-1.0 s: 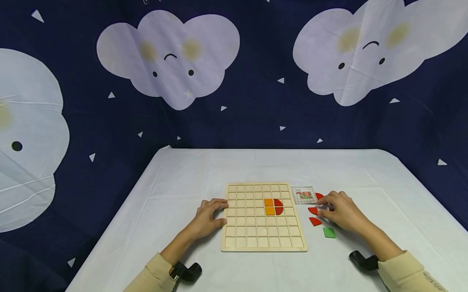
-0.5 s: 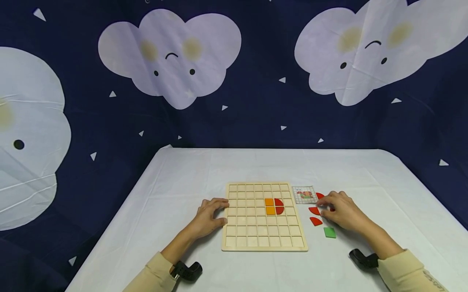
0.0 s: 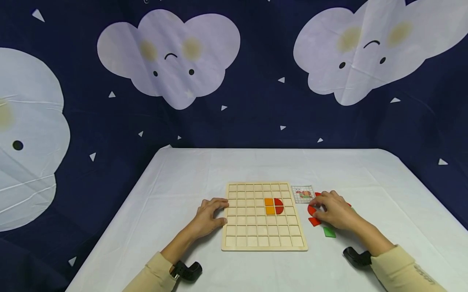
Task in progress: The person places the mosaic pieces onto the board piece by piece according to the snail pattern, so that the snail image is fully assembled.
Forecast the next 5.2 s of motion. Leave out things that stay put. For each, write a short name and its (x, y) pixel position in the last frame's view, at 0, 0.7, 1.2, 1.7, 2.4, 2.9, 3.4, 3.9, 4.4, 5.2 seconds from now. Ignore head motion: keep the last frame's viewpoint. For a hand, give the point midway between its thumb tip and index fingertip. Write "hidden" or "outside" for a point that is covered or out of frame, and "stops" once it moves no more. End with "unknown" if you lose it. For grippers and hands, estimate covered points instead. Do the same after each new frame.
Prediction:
red quarter-circle mosaic piece: (312, 209) (312, 213) (306, 209) (273, 199) (260, 201) stops
right hand: (314, 210) (316, 215) (309, 209) (275, 199) (262, 202) (261, 203) (277, 196) (305, 214) (314, 221) (315, 224)

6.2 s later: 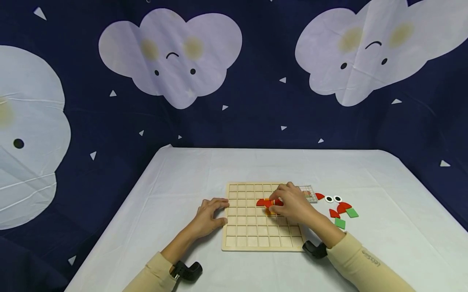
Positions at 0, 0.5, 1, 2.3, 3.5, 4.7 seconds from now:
red quarter-circle mosaic piece: (268, 204) (261, 206) (260, 209) stops
green square mosaic piece: hidden hidden hidden hidden (329, 232) (281, 217)
right hand: (271, 206) (264, 210) (264, 212) (293, 211) (331, 234) (282, 219)

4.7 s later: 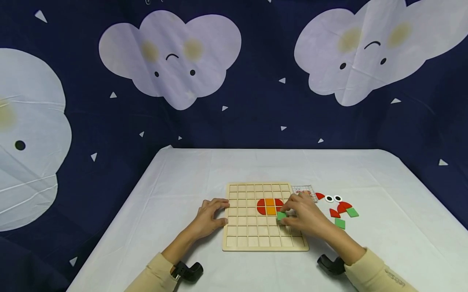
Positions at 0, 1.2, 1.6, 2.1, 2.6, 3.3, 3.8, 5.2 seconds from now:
green square mosaic piece: (282, 217) (273, 219) stops
red quarter-circle mosaic piece: (335, 213) (335, 213) (335, 213) (335, 213) (335, 213) (334, 212) (333, 212) (282, 218)
right hand: (282, 219) (273, 222) (274, 221) (300, 210) (324, 211) (332, 215) (333, 215) (282, 219)

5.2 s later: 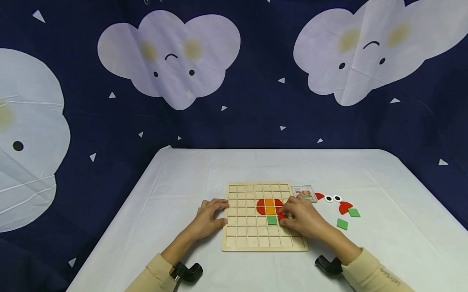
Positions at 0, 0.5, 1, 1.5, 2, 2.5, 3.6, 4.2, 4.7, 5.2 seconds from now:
green square mosaic piece: (342, 224) (342, 224) (342, 224) (342, 224) (342, 224) (342, 223) (303, 215) (269, 217) (262, 219) (262, 220)
right hand: (281, 219) (281, 221) (284, 219) (309, 216) (334, 221) (342, 226) (305, 217) (270, 219) (262, 222) (261, 222)

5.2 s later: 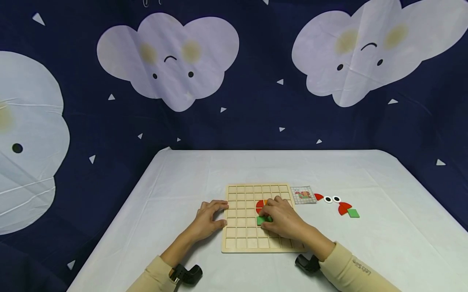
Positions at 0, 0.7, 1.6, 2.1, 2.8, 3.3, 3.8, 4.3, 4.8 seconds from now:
red quarter-circle mosaic piece: (342, 210) (342, 210) (342, 210) (341, 210) (332, 214) (327, 216) (322, 214) (276, 211) (252, 218)
right hand: (261, 223) (276, 217) (337, 212) (342, 215) (334, 218) (330, 219) (324, 217) (279, 214) (254, 221)

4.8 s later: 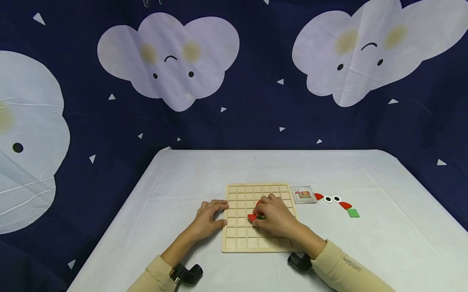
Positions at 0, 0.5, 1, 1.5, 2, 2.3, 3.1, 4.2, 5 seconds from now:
green square mosaic piece: (353, 213) (353, 213) (353, 213) (353, 213) (353, 213) (353, 213) (353, 214) (286, 207) (251, 208)
right hand: (254, 221) (253, 223) (253, 223) (269, 213) (321, 206) (344, 209) (356, 216) (289, 209) (251, 211)

